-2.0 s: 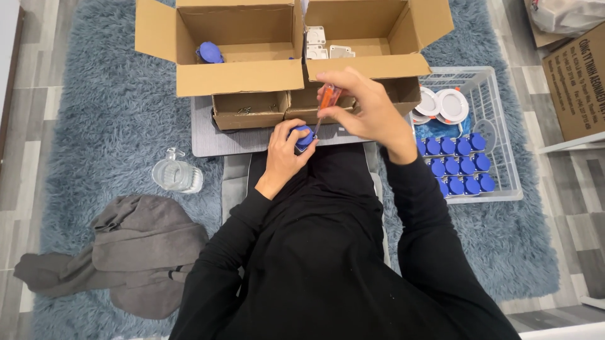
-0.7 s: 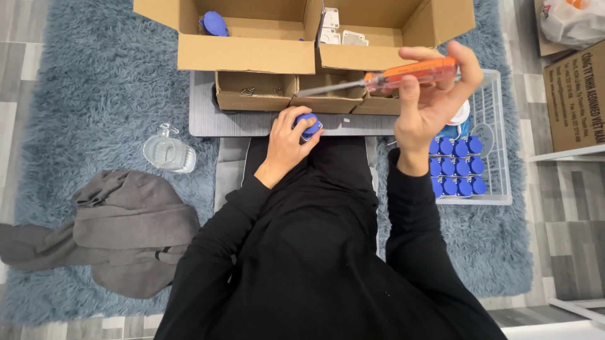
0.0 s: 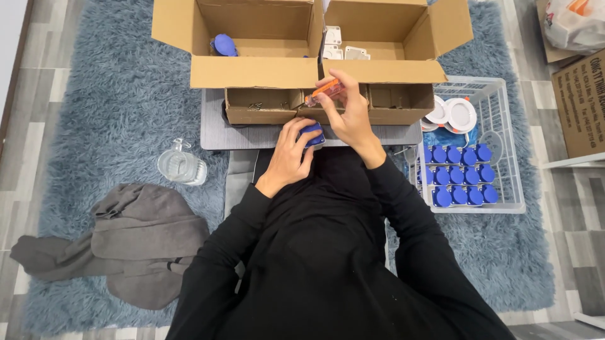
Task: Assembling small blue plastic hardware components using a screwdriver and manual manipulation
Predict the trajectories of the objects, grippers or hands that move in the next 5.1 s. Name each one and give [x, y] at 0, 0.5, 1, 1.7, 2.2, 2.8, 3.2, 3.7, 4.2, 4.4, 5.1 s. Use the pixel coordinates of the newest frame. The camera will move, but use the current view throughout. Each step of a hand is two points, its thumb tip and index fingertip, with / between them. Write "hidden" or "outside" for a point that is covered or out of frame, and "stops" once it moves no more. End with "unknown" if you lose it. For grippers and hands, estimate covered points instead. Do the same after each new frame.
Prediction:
orange-handled screwdriver: [321, 93] [346, 89] [353, 92] [361, 89] [364, 92] [366, 95] [366, 108] [334, 121] [306, 117] [278, 103] [306, 83]
left hand: [313, 145]/[321, 130] [294, 120]/[285, 103] [278, 110]/[279, 100] [272, 105]/[272, 99] [270, 107]/[270, 102] [273, 114]/[270, 106] [275, 118]/[274, 114] [325, 145]/[321, 113] [312, 130]/[309, 100] [290, 107]/[265, 79] [320, 92]/[309, 60]
right hand: [320, 95]/[330, 68] [358, 88]/[378, 66] [371, 89]/[394, 68] [385, 86]/[408, 66] [390, 90]/[412, 71] [393, 94]/[415, 75] [391, 109]/[419, 91] [331, 127]/[354, 91] [325, 134]/[334, 100] [305, 152]/[315, 126] [300, 151]/[308, 134]

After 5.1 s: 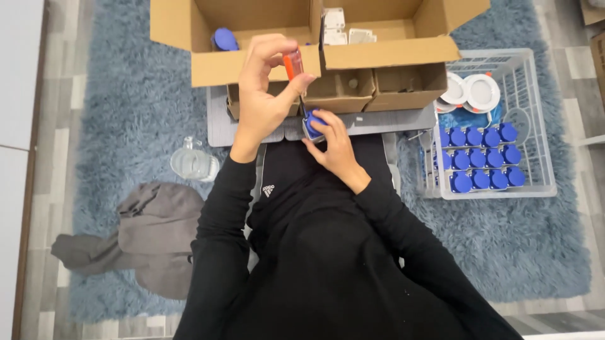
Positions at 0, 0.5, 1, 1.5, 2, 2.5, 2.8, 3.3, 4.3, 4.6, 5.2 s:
orange-handled screwdriver: [296, 72] [305, 73] [308, 76] stops
left hand: [313, 79]/[295, 47] [320, 71]/[318, 47] [309, 70]/[319, 44] [326, 82]/[321, 50] [321, 77]/[320, 49] [320, 78]/[318, 48] [327, 89]/[321, 54] [324, 81]/[319, 50] [310, 77]/[318, 51] [313, 77]/[318, 52] [319, 85]/[319, 54]

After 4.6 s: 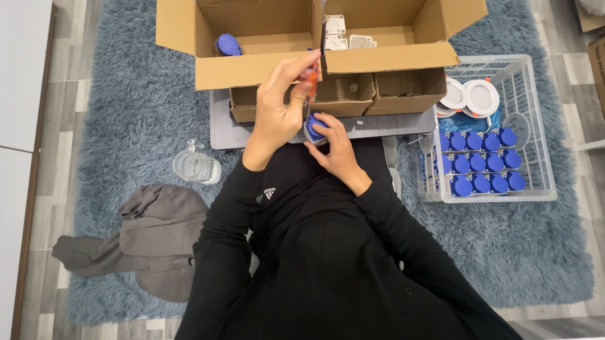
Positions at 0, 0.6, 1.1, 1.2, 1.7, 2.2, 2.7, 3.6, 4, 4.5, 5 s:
orange-handled screwdriver: [310, 85] [311, 82] [309, 86] [308, 80] [310, 85] [312, 85] [313, 86] [311, 88] [246, 75] [260, 90] [246, 95]
left hand: [314, 81]/[318, 56] [319, 88]/[320, 59] [328, 93]/[319, 57] [325, 86]/[319, 58] [310, 82]/[319, 56] [313, 84]/[319, 59] [326, 98]/[320, 61] [317, 106]/[318, 64] [258, 85]/[222, 48] [271, 96]/[244, 68] [258, 95]/[221, 75]

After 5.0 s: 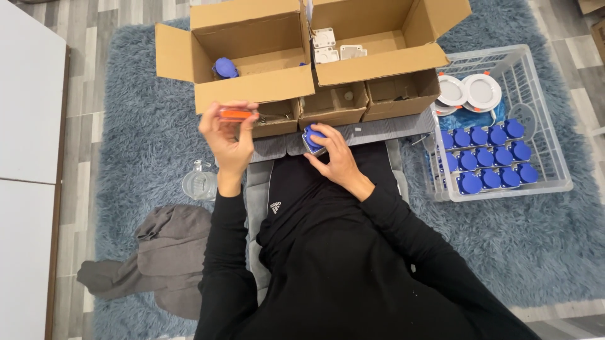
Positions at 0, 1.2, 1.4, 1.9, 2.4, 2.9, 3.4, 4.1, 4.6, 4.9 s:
orange-handled screwdriver: [242, 115] [195, 137] [193, 139] [209, 143] [226, 136] [252, 133] [299, 121] [304, 122] stops
small metal screw: hidden [275, 112] [279, 113] [300, 128] [307, 133] hidden hidden hidden hidden hidden
left hand: [254, 114]/[216, 99] [191, 133]/[132, 143] [188, 136]/[128, 149] [205, 139]/[144, 144] [229, 131]/[164, 130] [272, 136]/[221, 113] [317, 139]/[292, 95] [305, 122]/[307, 97] [304, 123]/[307, 95] [321, 134]/[309, 103]
right hand: [305, 153]/[311, 136] [280, 111]/[274, 109] [288, 113]/[286, 106] [307, 129]/[309, 122] [310, 135]/[314, 131] [323, 151]/[323, 145] [319, 156]/[322, 146] [319, 151]/[322, 146] stops

